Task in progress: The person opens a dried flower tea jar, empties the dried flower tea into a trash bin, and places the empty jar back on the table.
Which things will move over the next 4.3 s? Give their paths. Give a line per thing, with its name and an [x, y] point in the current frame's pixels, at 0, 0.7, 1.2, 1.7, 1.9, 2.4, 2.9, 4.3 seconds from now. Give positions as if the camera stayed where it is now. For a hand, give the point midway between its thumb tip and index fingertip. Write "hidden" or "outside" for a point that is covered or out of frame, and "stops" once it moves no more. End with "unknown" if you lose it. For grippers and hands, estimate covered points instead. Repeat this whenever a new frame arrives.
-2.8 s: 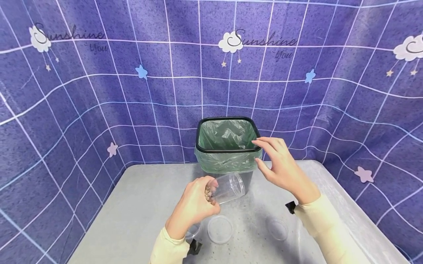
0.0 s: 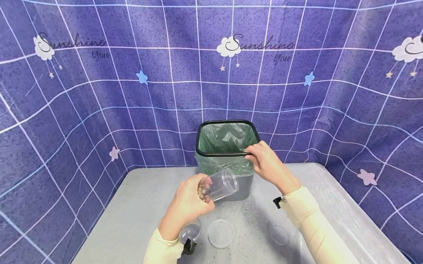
tall clear plastic jar: [218, 186] [210, 171] [207, 157] [206, 146] [206, 142] [204, 133] [205, 129] [205, 126]
dried flower tea buds: [202, 192] [194, 178] [191, 165] [190, 153] [190, 150] [191, 143] [194, 137] [197, 132]
left hand: [205, 194] [196, 180] [193, 167] [191, 155] [190, 151] [189, 142] [191, 137] [190, 130]

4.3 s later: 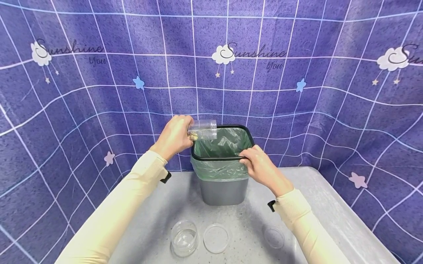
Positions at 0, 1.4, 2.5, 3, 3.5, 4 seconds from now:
dried flower tea buds: [192, 136] [193, 133] [199, 135] [198, 135] [198, 135] [201, 136]
left hand: [186, 134] [184, 129] [181, 129] [183, 127] [184, 126] [185, 124]

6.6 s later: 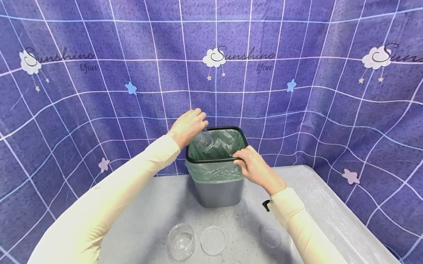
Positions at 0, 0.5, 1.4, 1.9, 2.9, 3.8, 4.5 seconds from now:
tall clear plastic jar: [202, 138] [205, 141] [208, 141] [209, 140] [195, 134] stops
left hand: [196, 126] [204, 129] [205, 129] [202, 128] [177, 133] [173, 140] [178, 143]

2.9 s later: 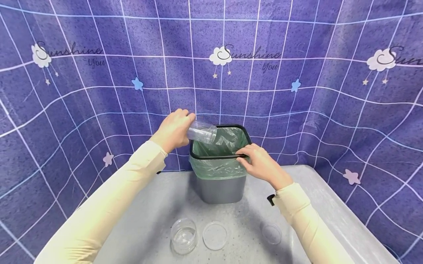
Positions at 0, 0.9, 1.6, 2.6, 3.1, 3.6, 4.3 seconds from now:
tall clear plastic jar: [201, 131] [198, 131] [200, 130] [199, 134] [199, 136] [202, 142] [204, 150]
left hand: [183, 129] [179, 136] [184, 139] [189, 144] [192, 148] [199, 152] [202, 159]
right hand: [232, 158] [233, 157] [233, 156] [237, 154] [240, 154] [244, 156] [255, 163]

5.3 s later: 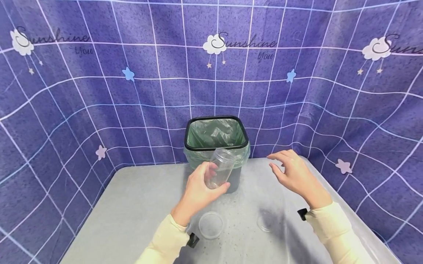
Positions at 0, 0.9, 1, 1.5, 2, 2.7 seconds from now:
tall clear plastic jar: [219, 169] [233, 187] [235, 190] [242, 203] [244, 208] [245, 212]
left hand: [218, 177] [232, 197] [234, 200] [242, 212] [242, 216] [245, 221]
right hand: [266, 161] [272, 165] [272, 166] [273, 169] stops

